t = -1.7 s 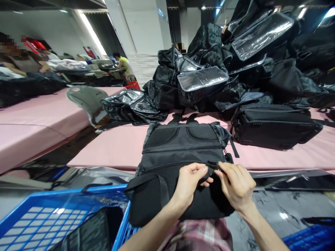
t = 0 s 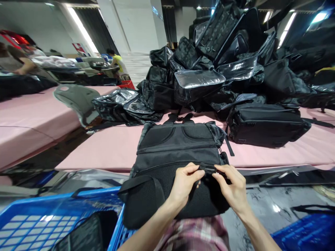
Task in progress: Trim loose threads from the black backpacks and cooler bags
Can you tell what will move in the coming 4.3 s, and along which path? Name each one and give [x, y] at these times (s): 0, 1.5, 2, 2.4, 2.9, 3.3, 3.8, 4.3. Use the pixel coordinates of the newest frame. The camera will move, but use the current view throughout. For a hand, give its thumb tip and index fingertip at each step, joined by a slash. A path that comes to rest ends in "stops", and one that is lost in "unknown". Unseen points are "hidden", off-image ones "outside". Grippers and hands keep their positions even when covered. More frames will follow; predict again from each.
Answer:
black camouflage backpack: [176, 172] [175, 171] [182, 143] [187, 119] [194, 131] stops
small thread snips: [211, 169] [252, 176] [274, 203] [283, 179] [280, 163] [272, 151] [264, 147] [258, 143]
left hand: [206, 171]/[204, 178] [221, 190]/[229, 186] unknown
right hand: [216, 173]/[214, 169] [243, 176]/[245, 171] [263, 197]/[261, 194] [272, 173]/[270, 170] [266, 154]/[264, 149] [273, 152]/[269, 148] [265, 146]/[262, 144] [262, 145]/[261, 142]

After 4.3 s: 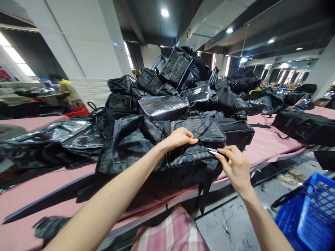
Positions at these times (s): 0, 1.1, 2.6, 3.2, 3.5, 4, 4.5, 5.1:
black camouflage backpack: [161, 153] [161, 153] [161, 151] [158, 185] [152, 194] [151, 191] [151, 199] [148, 200]
small thread snips: [216, 153] [209, 154] [238, 155] [218, 180] [221, 205] [194, 179] [188, 184] [201, 202]
left hand: [199, 141]/[191, 145] [200, 142]/[190, 145] [200, 142]/[194, 144] outside/[163, 203] [164, 212]/[172, 202] [160, 206]/[165, 204] [161, 213]/[165, 214] [159, 213]/[163, 215]
right hand: [218, 153]/[218, 151] [205, 155]/[204, 153] [233, 156]/[231, 154] [204, 179]/[201, 175] [210, 196]/[203, 193] [201, 181]/[198, 173] [194, 181]/[193, 182] [208, 197]/[202, 193]

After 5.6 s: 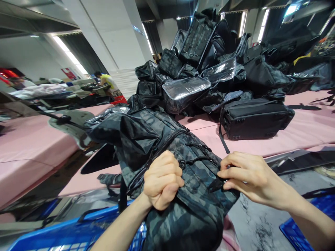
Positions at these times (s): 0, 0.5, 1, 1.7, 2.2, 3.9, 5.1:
black camouflage backpack: [171, 174] [172, 177] [172, 177] [173, 176] [173, 176] [167, 169] [148, 160]
small thread snips: [217, 184] [220, 186] [208, 171] [208, 173] [209, 170] [203, 137] [191, 158]
left hand: [180, 187]/[184, 188] [182, 189]/[185, 190] [180, 189]/[185, 191] [182, 188]/[185, 192] [183, 187]/[186, 191] [169, 205]/[170, 188] unknown
right hand: [225, 184]/[220, 178] [227, 184]/[225, 182] [217, 169]/[214, 168] [216, 171]/[214, 170] [217, 171]/[214, 169] [206, 139]/[205, 140] [188, 160]/[188, 154]

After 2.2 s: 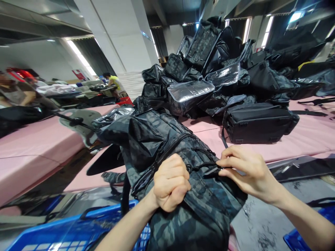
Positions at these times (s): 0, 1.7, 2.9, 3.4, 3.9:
black camouflage backpack: [178, 176] [171, 170] [151, 160] [155, 156] [158, 170]
small thread snips: [212, 172] [207, 140] [193, 160] [199, 155] [164, 202]
left hand: [188, 188]/[190, 192] [174, 204]/[174, 189] unknown
right hand: [220, 174]/[217, 172] [210, 142]/[209, 143] [191, 162]/[191, 156] [196, 155]/[197, 150] [160, 189]/[156, 199]

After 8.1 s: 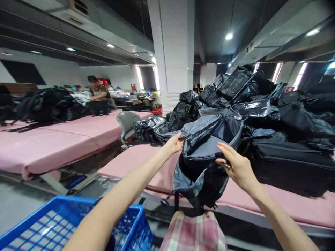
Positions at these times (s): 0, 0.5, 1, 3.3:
black camouflage backpack: [205, 162] [205, 157] [205, 157] [183, 165]
small thread snips: [224, 160] [223, 171] [220, 193] [228, 136]
left hand: [180, 132]/[186, 134] [190, 146]/[185, 149] [173, 133]/[173, 137] unknown
right hand: [222, 159]/[217, 149] [218, 163]/[214, 165] [218, 176]/[212, 176] [227, 140]/[224, 135]

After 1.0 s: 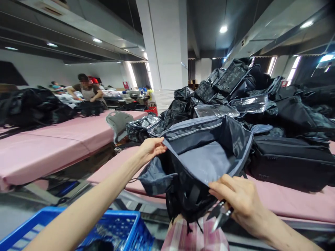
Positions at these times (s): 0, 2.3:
black camouflage backpack: [202, 164] [178, 172]
small thread snips: [221, 213] [227, 138]
right hand: [218, 190]/[211, 190] [225, 142]/[222, 136]

